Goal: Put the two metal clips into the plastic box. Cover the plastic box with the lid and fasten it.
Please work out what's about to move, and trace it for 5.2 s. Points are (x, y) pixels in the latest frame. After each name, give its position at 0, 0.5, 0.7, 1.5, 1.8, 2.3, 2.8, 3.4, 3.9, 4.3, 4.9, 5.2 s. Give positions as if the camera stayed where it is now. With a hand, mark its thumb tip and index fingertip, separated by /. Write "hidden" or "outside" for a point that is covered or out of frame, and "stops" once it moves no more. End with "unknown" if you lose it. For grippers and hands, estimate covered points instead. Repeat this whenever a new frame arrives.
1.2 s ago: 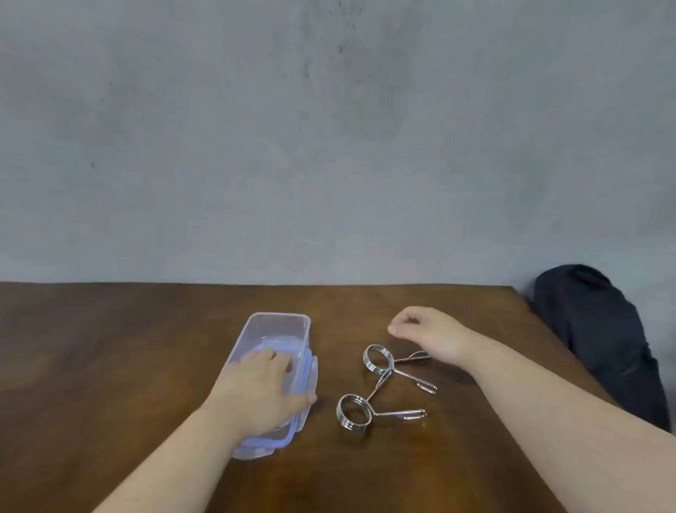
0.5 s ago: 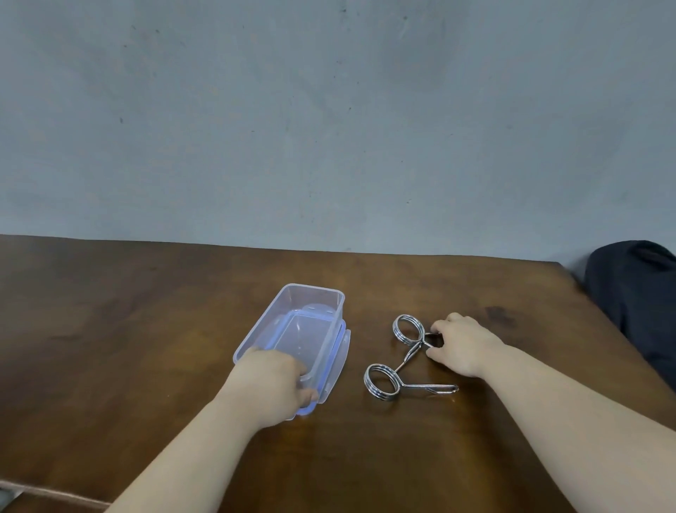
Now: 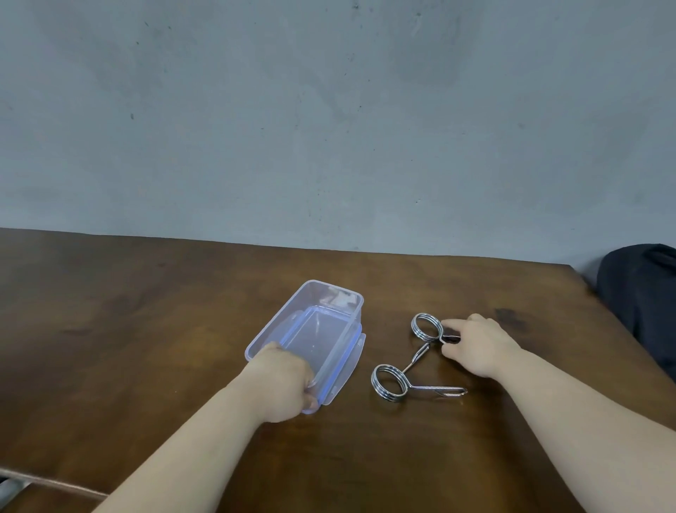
clear plastic box: (307, 334) (342, 331) (346, 334) (350, 337) (350, 340) (363, 342) (370, 341) (387, 347) (389, 348) (385, 348) (399, 341) (437, 317)
clear lid with blue rim: (317, 356) (351, 355) (354, 356) (355, 358) (355, 360) (366, 360) (371, 359) (389, 367) (389, 367) (388, 366) (395, 368) (395, 366)
metal spring clip: (437, 332) (390, 300) (362, 313) (340, 337) (342, 340) (363, 350) stops
metal spring clip: (407, 382) (407, 382) (407, 382) (407, 382) (407, 382) (407, 382) (444, 404) (386, 338) (381, 344) (382, 339) (406, 342) (406, 342)
left hand: (311, 396)/(292, 402) (316, 395)/(318, 392) (314, 389)/(319, 386) (333, 390)/(316, 382) (336, 380)/(317, 384) (336, 377)/(322, 383) (335, 373)/(322, 377) (355, 376)/(342, 381) (360, 374)/(347, 377) (368, 377)/(352, 374) (367, 373)/(365, 356) (370, 391)/(350, 361)
right hand: (444, 345)/(435, 326) (403, 314)/(402, 297) (385, 325)/(385, 314) (365, 358)/(350, 336) (360, 361)/(350, 335) (443, 390)/(441, 382) (467, 411)/(482, 422) (410, 337)/(423, 345) (419, 352)/(427, 357) (397, 358)/(413, 363) (414, 369)/(438, 376) (455, 349)/(480, 356)

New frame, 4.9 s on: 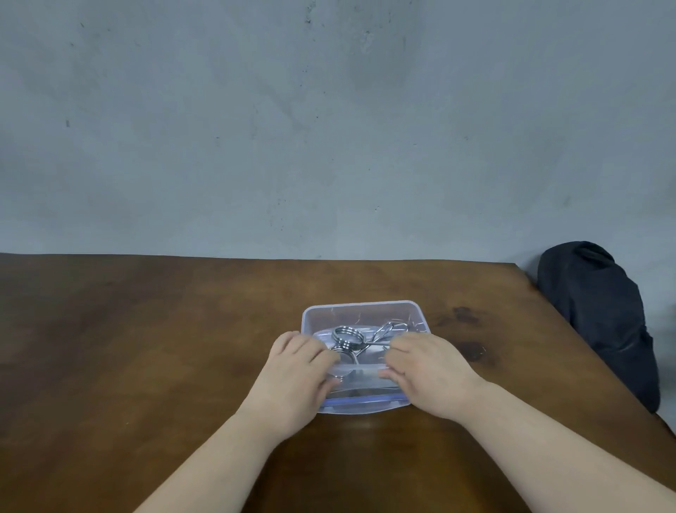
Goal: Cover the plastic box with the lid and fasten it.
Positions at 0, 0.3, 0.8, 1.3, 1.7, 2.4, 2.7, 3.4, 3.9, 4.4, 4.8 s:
clear plastic box: (364, 347) (399, 320) (413, 313) (377, 337) (366, 354) (375, 362) (371, 365) stops
clear lid with blue rim: (362, 373) (361, 372) (361, 379) (354, 423) (332, 446) (382, 348) (371, 345) stops
left hand: (335, 382)/(332, 365) (339, 399)/(317, 371) (341, 417)/(341, 419) (302, 365)/(301, 375) (306, 372)/(308, 377) (332, 305)/(326, 309) (315, 325)/(302, 318) (307, 324)/(318, 319) (316, 341)/(305, 313) (353, 360)/(328, 298) (348, 395)/(367, 311)
right hand: (380, 373)/(403, 377) (417, 349)/(441, 354) (430, 337)/(454, 345) (395, 359)/(415, 368) (388, 376)/(400, 382) (443, 319)/(429, 316) (423, 316)/(418, 326) (416, 314)/(398, 317) (405, 324)/(398, 310) (388, 326)/(399, 293) (398, 399)/(366, 309)

